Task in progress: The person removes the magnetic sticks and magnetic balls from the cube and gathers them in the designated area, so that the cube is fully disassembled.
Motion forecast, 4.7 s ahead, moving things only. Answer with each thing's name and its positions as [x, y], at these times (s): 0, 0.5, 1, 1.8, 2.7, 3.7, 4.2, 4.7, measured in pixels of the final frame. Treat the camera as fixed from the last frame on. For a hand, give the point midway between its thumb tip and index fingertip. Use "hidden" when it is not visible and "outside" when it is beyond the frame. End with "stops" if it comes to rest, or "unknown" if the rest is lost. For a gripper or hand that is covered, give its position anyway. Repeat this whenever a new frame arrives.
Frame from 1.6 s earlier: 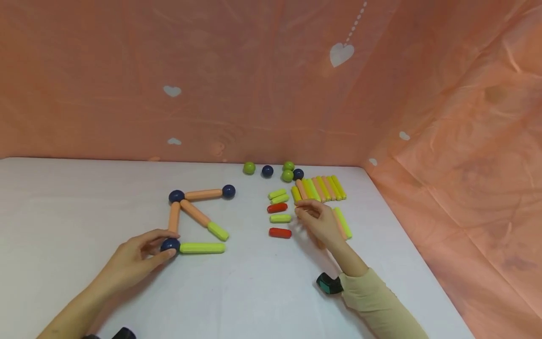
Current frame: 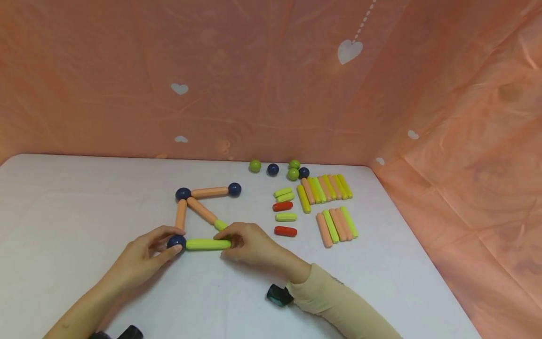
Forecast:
long lime green magnetic stick: [208, 245] [209, 249] [229, 244] [312, 212] [355, 216] stops
right hand: [215, 247] [214, 252] [235, 245] [314, 219] [354, 223] [327, 209] [274, 209] [239, 216]

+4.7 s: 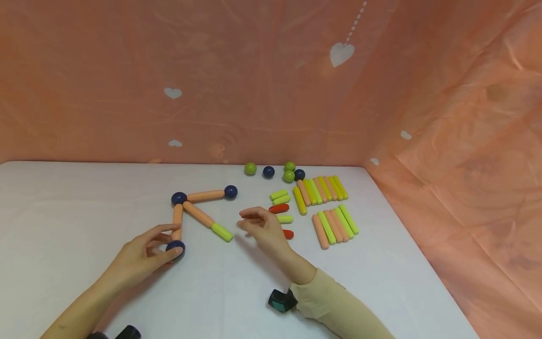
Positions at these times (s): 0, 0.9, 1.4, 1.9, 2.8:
short lime green magnetic stick: [223, 232] [225, 232] [265, 239] [284, 239] [278, 227]
right hand: [236, 219] [214, 234] [253, 239] [275, 240] [269, 219]

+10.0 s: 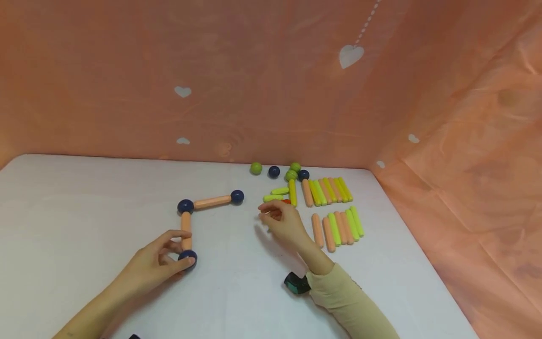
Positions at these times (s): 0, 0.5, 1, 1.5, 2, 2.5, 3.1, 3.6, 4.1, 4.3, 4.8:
long peach magnetic stick: hidden [190, 235] [191, 237] [190, 240] [195, 248] [215, 238] stops
long peach magnetic stick: hidden [213, 203] [212, 203] [202, 204] [191, 210] [189, 215] stops
navy blue magnetic ball: hidden [194, 263] [194, 263] [203, 262] [219, 263] [245, 235] [248, 230] [269, 203] [273, 183] stops
navy blue magnetic ball: hidden [186, 210] [185, 211] [176, 215] [170, 230] [184, 239] stops
navy blue magnetic ball: hidden [237, 196] [237, 197] [225, 193] [207, 192] [193, 194] stops

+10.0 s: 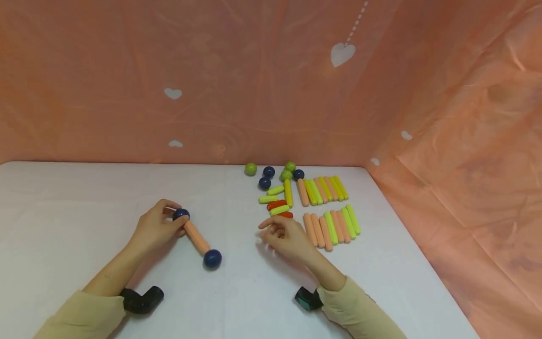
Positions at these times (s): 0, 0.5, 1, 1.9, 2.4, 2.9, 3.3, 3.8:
long peach magnetic stick: [196, 237] [204, 247] [212, 245] stops
navy blue magnetic ball: [213, 259] [233, 253] [242, 243] [245, 239] [247, 207] [243, 181] [240, 180] [237, 182]
navy blue magnetic ball: [181, 217] [174, 238] [181, 246] stops
left hand: [178, 214] [171, 236] [188, 243] stops
right hand: [256, 234] [231, 251] [232, 246] [230, 243] [236, 207] [233, 179] stops

